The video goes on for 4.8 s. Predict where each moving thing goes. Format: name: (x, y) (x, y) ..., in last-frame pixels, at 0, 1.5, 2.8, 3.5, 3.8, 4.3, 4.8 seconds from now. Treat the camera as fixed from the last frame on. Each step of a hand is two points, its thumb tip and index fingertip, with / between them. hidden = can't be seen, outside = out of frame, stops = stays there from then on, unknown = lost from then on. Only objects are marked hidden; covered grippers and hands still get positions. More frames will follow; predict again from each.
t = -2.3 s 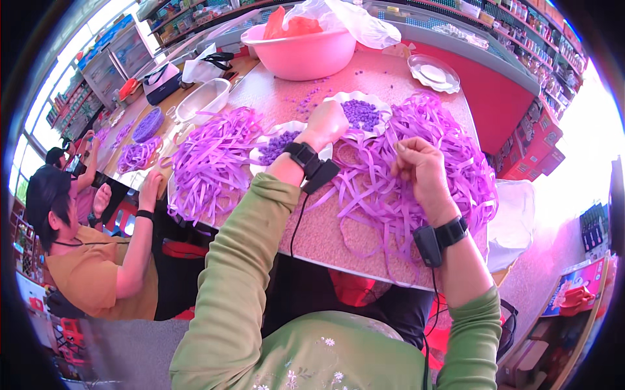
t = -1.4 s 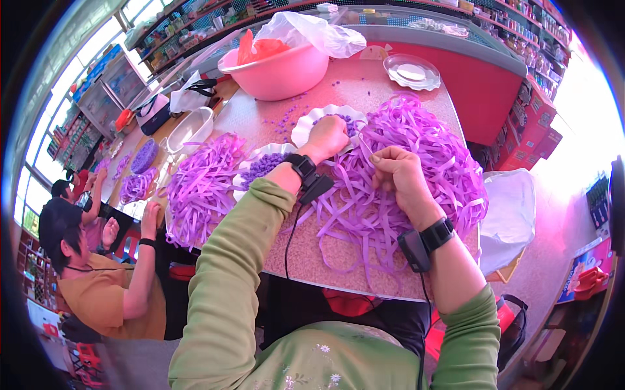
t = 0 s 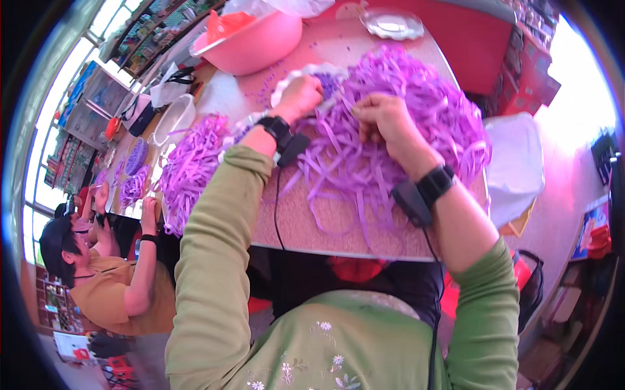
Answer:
thin metal threading needle: (350, 104) (336, 108) (328, 121) (342, 117) (332, 116) (330, 126) (335, 123)
small purple bead: hidden (296, 99) (298, 104) (310, 102) (302, 102) (309, 107) (310, 105)
left hand: (318, 98)/(318, 95) (287, 101)/(294, 96) (289, 105)/(299, 107) (300, 105)/(310, 106) (294, 104)/(305, 104) (300, 108)/(307, 109) (299, 109)/(309, 103)
right hand: (353, 108)/(354, 112) (341, 115)/(342, 115) (339, 122)/(336, 121) (350, 117)/(347, 117) (339, 117)/(338, 117) (338, 126)/(335, 126) (344, 120)/(339, 122)

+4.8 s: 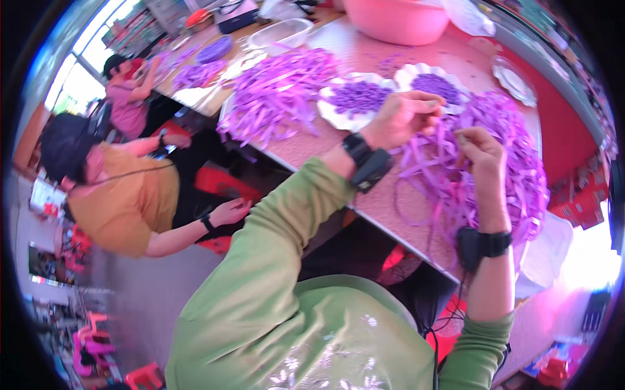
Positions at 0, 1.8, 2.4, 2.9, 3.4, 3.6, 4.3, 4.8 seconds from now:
thin metal threading needle: (453, 134) (437, 118) (448, 132) (447, 135) (452, 145) (454, 147) (457, 125) (476, 120)
small purple bead: (442, 105) (432, 115) (441, 125) (445, 127) (453, 137) (455, 139) hidden hidden
left hand: (433, 102)/(442, 104) (427, 110)/(434, 110) (436, 121)/(440, 116) (440, 125)/(442, 118) (451, 138)/(446, 125) (452, 139)/(445, 127) (446, 134)/(446, 128) (377, 91)/(377, 88)
right hand: (461, 137)/(456, 135) (445, 130)/(445, 127) (458, 143)/(455, 137) (456, 146)/(453, 142) (459, 149)/(455, 146) (459, 150)/(455, 148) (467, 141)/(468, 123) (483, 131)/(477, 130)

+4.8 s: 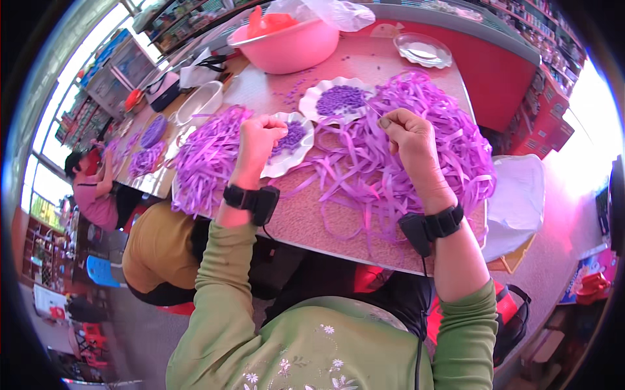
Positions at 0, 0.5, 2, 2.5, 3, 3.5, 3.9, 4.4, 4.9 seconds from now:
thin metal threading needle: (376, 114) (372, 129) (368, 127) (371, 128) (374, 126) (390, 109) (372, 119) (373, 123) (378, 123)
purple ribbon strand: hidden hidden hidden hidden hidden hidden (330, 199) (355, 134) (362, 126)
small purple bead: hidden hidden (352, 116) (349, 113) (371, 124) hidden hidden hidden hidden
left hand: (283, 129)/(283, 126) (300, 145)/(298, 143) (341, 114)/(353, 109) (340, 113)/(352, 108) (357, 124)/(368, 122) (322, 169)/(327, 162) (321, 197)/(331, 194) (350, 130)/(355, 129) (355, 121)/(363, 120)
right hand: (387, 121)/(382, 123) (381, 134)/(373, 134) (380, 133)/(378, 129) (382, 133)/(380, 130) (385, 130)/(381, 120) (404, 110)/(395, 112) (385, 121)/(377, 124) (385, 122)/(378, 127) (393, 131)/(388, 130)

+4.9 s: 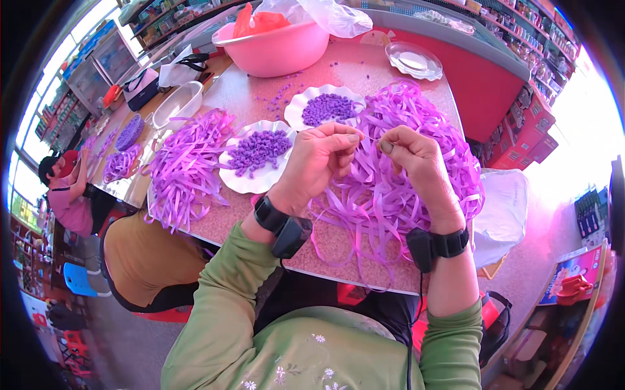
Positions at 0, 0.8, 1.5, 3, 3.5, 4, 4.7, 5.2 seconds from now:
thin metal threading needle: (372, 139) (375, 147) (371, 148) (367, 153) (366, 152) (363, 150) (362, 150) (366, 153)
left hand: (349, 136)/(357, 135) (360, 147)/(365, 147) (354, 143)/(363, 143) (348, 141)/(348, 142) (348, 144)/(346, 146) (344, 143)/(343, 148) (345, 146)/(343, 149) (352, 147)/(352, 151)
right hand: (387, 148)/(382, 147) (389, 151)/(384, 153) (388, 155)/(382, 157) (387, 165)/(379, 140) (388, 161)/(378, 139) (390, 153)/(382, 134) (384, 153)/(378, 146) (381, 158)/(366, 145)

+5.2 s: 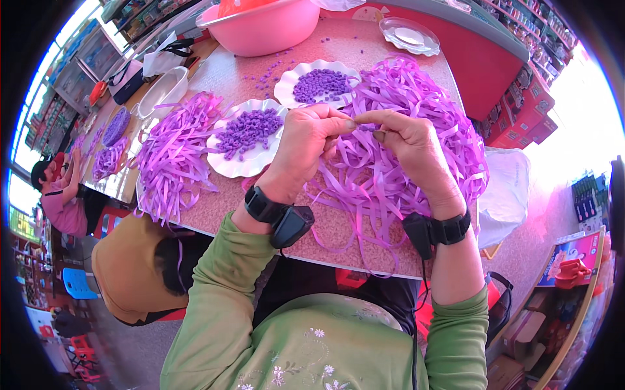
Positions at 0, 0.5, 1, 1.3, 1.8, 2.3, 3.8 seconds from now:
thin metal threading needle: (365, 129) (372, 126) (371, 129) (371, 130) (370, 132) (372, 132) (445, 100)
purple ribbon strand: (353, 125) (359, 121) (360, 125) (361, 128) (359, 132) (355, 131) (339, 97)
left hand: (350, 122)/(350, 126) (349, 122)/(358, 120) (350, 125)/(354, 125) (354, 128)/(357, 127) (353, 131)/(353, 133) (349, 127)/(346, 127) (322, 94)/(323, 104)
right hand: (381, 133)/(365, 119) (388, 133)/(374, 121) (384, 132)/(373, 122) (384, 132)/(374, 122) (390, 136)/(381, 127) (395, 135)/(395, 130) (450, 100)/(447, 96)

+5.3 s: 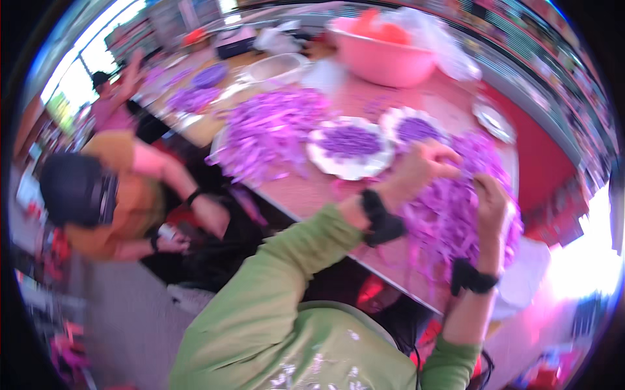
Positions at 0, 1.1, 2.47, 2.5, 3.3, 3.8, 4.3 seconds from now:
thin metal threading needle: (469, 178) (470, 184) (456, 185) stops
purple ribbon strand: (459, 172) (452, 169) (450, 183) (450, 183) (444, 170) (448, 176) (446, 178)
left hand: (451, 173)/(451, 163) (452, 163)/(449, 165) (448, 176)/(450, 179) (448, 176)/(450, 178) (443, 164)/(443, 167) (447, 173)/(447, 172) (445, 174)/(443, 173)
right hand: (478, 182)/(478, 178) (480, 189)/(477, 185) (466, 194)/(463, 188) (466, 194)/(463, 188) (470, 190)/(469, 184) (471, 191)/(471, 185) (472, 195)/(469, 196)

